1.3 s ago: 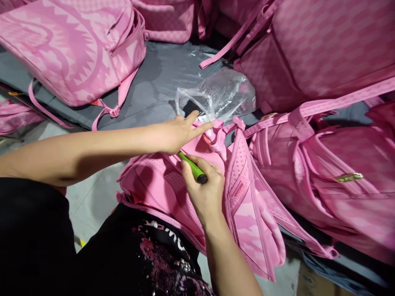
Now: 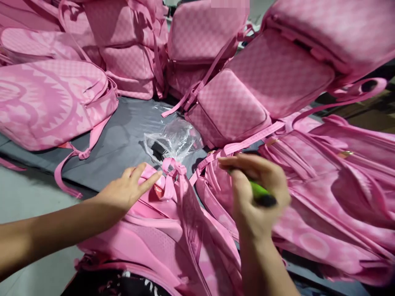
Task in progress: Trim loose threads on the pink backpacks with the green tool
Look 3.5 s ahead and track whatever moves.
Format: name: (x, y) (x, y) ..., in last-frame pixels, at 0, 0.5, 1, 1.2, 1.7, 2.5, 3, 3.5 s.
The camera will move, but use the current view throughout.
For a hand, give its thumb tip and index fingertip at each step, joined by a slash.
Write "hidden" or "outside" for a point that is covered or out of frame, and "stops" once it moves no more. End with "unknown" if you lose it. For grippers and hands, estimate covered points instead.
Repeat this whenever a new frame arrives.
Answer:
green thread trimmer: (258, 192) (186, 159) (197, 165) (198, 168) (208, 191) (181, 210) (127, 194) (199, 207)
pink shark-print backpack: (167, 238) (161, 224) (153, 216) (156, 221) (166, 236) (154, 244) (146, 245) hidden
small black tag: hidden hidden hidden hidden (176, 183) (145, 209) hidden hidden
left hand: (122, 192)/(160, 173) (129, 193)/(160, 172) (126, 193)/(161, 168) (126, 191)/(159, 167) (126, 180)/(159, 164) (123, 202)/(122, 173) (118, 203)/(118, 174) unknown
right hand: (215, 168)/(211, 154) (186, 161)/(184, 156) (179, 162)/(174, 157) (176, 162)/(174, 161) (187, 181)/(188, 181) (143, 205)/(145, 207) (122, 199)/(128, 199) (181, 204)/(179, 186)

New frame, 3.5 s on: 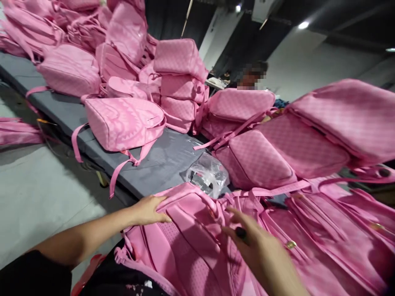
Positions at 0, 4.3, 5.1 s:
green thread trimmer: (240, 233) outside outside
pink shark-print backpack: (373, 226) (196, 276) (220, 267)
right hand: (223, 225)/(220, 210) outside (232, 289)/(234, 283)

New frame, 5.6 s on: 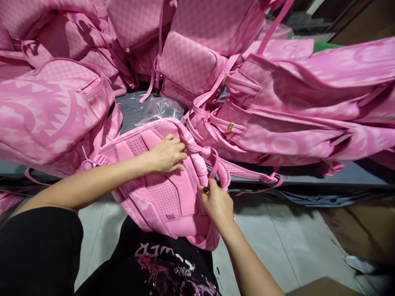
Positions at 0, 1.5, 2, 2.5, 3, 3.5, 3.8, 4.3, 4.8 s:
green thread trimmer: (206, 190) (220, 169) (213, 166) (209, 166) (212, 171) (189, 186) (191, 184) (192, 178) (192, 171)
pink shark-print backpack: (164, 181) (160, 162) (159, 157) (159, 163) (166, 184) (172, 210) (175, 201) (180, 192) (180, 190)
left hand: (185, 166)/(179, 157) (184, 168)/(182, 167) (186, 166)/(184, 169) (186, 166)/(185, 166) (176, 163)/(171, 154) (168, 171)/(163, 170) (163, 154)/(176, 130) (173, 160)/(194, 140) (175, 153)/(192, 136)
right hand: (201, 186)/(205, 186) (201, 164)/(204, 167) (195, 163)/(198, 164) (195, 163)/(197, 164) (195, 168)/(196, 160) (181, 181)/(175, 169) (181, 187)/(175, 174) (185, 177)/(181, 171) (184, 171)/(178, 170)

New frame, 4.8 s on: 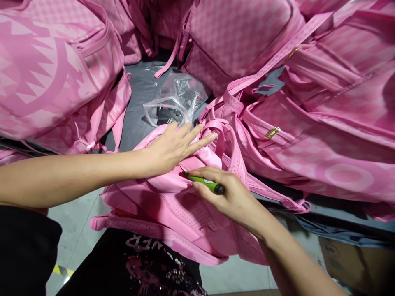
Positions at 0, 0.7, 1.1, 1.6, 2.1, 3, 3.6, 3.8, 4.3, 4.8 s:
green thread trimmer: (204, 183) (202, 179) (197, 178) (195, 178) (170, 192) (163, 176) (160, 172) (161, 173) (164, 173) (152, 169)
pink shark-print backpack: (182, 201) (181, 193) (175, 192) (175, 192) (183, 204) (180, 201) (180, 197) (180, 199) (184, 197) (186, 196)
left hand: (185, 153)/(214, 135) (187, 147)/(210, 131) (186, 146)/(209, 131) (185, 145)/(208, 130) (144, 168)/(172, 131) (145, 159)/(165, 131) (142, 158)/(166, 131) (141, 154)/(166, 132) (137, 151)/(164, 131) (134, 152)/(156, 124)
right hand: (193, 182)/(186, 177) (189, 178)/(182, 171) (186, 175)/(181, 170) (183, 172)/(179, 168) (161, 190)/(153, 188) (155, 176)/(151, 169) (151, 172)/(149, 164) (153, 172)/(152, 164) (155, 173)/(153, 165) (145, 170)/(141, 163)

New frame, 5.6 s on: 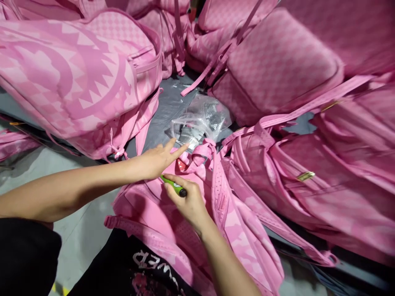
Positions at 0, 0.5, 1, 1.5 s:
green thread trimmer: (174, 186) (197, 138) (214, 130) (243, 117)
pink shark-print backpack: (197, 222) (181, 205) (180, 194) (184, 215)
small black tag: hidden hidden (185, 136) (221, 113)
right hand: (167, 187)/(163, 179) (197, 138)/(192, 136) (194, 141)/(187, 139) (217, 118)/(219, 120)

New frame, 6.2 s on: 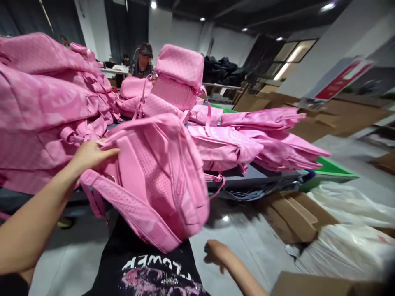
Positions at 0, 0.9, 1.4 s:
pink shark-print backpack: (157, 177) (144, 183) (150, 182)
left hand: (123, 154)/(112, 155) (168, 157)/(162, 155) (177, 174)/(170, 170)
right hand: (210, 214)/(213, 209) (178, 185)/(181, 188) (180, 190)/(184, 193)

